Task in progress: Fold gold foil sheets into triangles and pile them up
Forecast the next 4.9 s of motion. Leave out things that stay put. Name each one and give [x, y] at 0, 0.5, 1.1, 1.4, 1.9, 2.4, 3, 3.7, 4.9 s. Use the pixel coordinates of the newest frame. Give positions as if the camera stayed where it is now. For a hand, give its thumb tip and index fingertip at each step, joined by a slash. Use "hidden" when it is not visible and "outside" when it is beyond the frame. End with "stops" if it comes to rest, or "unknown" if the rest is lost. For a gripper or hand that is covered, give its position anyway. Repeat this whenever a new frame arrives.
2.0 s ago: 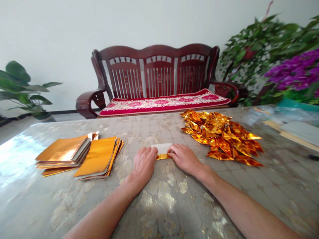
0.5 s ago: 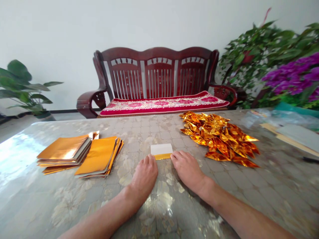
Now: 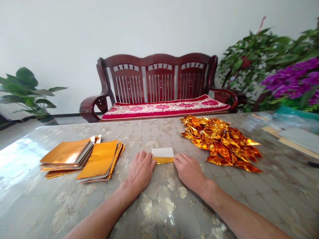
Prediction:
gold foil sheet with white back: [162, 156] [163, 158] [162, 156] [163, 156] [162, 151] [165, 151] [160, 166] [158, 183] [156, 184]
left hand: [154, 159]/[152, 159] [154, 162]/[153, 162] [154, 164]/[155, 158] [153, 161]/[156, 161] [153, 160]/[155, 160] [155, 159]/[156, 159] [155, 153]/[154, 145] [163, 161]/[165, 152] [160, 157]/[163, 150]
right hand: [178, 164]/[175, 165] [177, 159]/[174, 158] [179, 161]/[171, 159] [178, 157]/[175, 149] [171, 162]/[174, 144] [175, 160]/[174, 144] [172, 166]/[167, 157] [165, 170]/[158, 171] [163, 174]/[157, 175]

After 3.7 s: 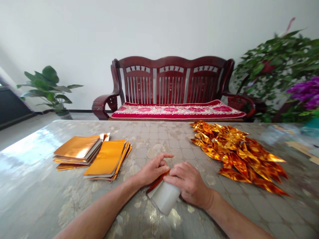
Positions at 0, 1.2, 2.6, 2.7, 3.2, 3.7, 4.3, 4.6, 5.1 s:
gold foil sheet with white back: [165, 192] [162, 192] [169, 172] [169, 170] stops
left hand: [171, 167]/[173, 158] [167, 163]/[171, 156] [163, 180]/[165, 176] [165, 178]/[163, 179] [163, 171]/[160, 174] [160, 169]/[160, 171] [158, 168]/[159, 172] [158, 168]/[158, 171] [161, 168]/[161, 171]
right hand: [173, 179]/[166, 179] [171, 182]/[164, 182] [177, 176]/[174, 170] [179, 174]/[175, 172] [179, 167]/[177, 169] stops

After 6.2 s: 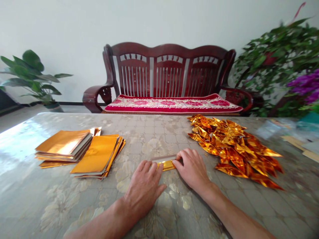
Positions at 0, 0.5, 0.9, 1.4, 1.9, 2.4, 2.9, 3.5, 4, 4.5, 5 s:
gold foil sheet with white back: [165, 164] [165, 163] [164, 163] [163, 164] [166, 164] [168, 162] [168, 163] [168, 162] [167, 160] [163, 158] [161, 159]
left hand: [165, 185]/[164, 168] [165, 187]/[163, 168] [165, 185]/[163, 169] [166, 190]/[161, 167] [163, 185]/[166, 173] [154, 173]/[166, 166] [155, 170]/[164, 166] [161, 170]/[164, 166] [160, 168]/[164, 161] [154, 162]/[154, 164] [152, 162]/[153, 166]
right hand: [175, 159]/[178, 161] [179, 157]/[180, 160] [172, 166]/[167, 165] [166, 185]/[163, 165] [178, 167]/[177, 156] [170, 171]/[168, 175] [170, 172]/[169, 176] [170, 167]/[169, 172] [165, 168]/[166, 170] [164, 165]/[165, 169] [164, 162]/[165, 167]

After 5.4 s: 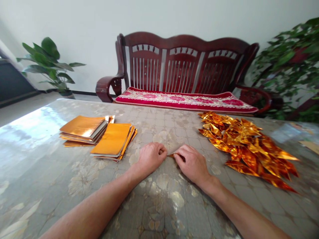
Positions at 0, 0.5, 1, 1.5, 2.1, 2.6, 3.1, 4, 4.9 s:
gold foil sheet with white back: [171, 151] [171, 150] [170, 150] [171, 151] [175, 143] [181, 147] [172, 154] [173, 147] [172, 147]
left hand: [164, 152]/[163, 155] [164, 151]/[163, 154] [163, 152]/[164, 154] [163, 152]/[163, 155] [163, 146]/[166, 148] [174, 157]/[178, 155] [165, 150]/[165, 139] [167, 161]/[167, 165] [164, 156]/[160, 158]
right hand: [176, 153]/[177, 159] [177, 153]/[177, 158] [175, 152]/[177, 159] [178, 157]/[177, 161] [182, 151]/[177, 153] [180, 149]/[174, 155] [182, 148]/[177, 158] [176, 160]/[175, 161] [179, 157]/[181, 161]

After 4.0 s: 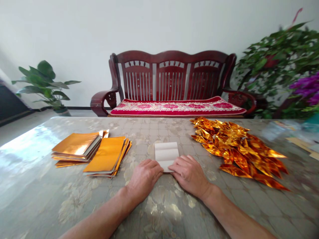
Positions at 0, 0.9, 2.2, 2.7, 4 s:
left hand: [162, 172]/[162, 176] [158, 167]/[156, 170] [157, 167]/[154, 171] [157, 166]/[154, 170] [163, 179]/[167, 175]
right hand: [171, 170]/[170, 171] [174, 167]/[177, 170] [175, 166]/[181, 169] [176, 167]/[181, 169] [177, 167]/[180, 162]

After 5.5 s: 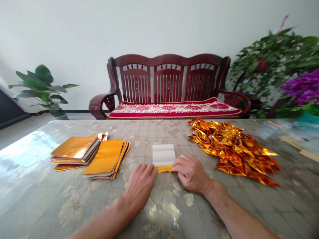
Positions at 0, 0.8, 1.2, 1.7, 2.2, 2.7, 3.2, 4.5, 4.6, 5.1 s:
left hand: [153, 177]/[157, 171] [155, 161]/[153, 162] [158, 168]/[165, 165] [158, 165]/[160, 165] [159, 167]/[158, 172] [158, 163]/[161, 164] [157, 163]/[160, 162] stops
right hand: [179, 170]/[173, 173] [169, 174]/[164, 177] [172, 169]/[169, 154] [168, 165]/[163, 162] [171, 167]/[168, 165] [172, 163]/[169, 163] [174, 162]/[173, 164] stops

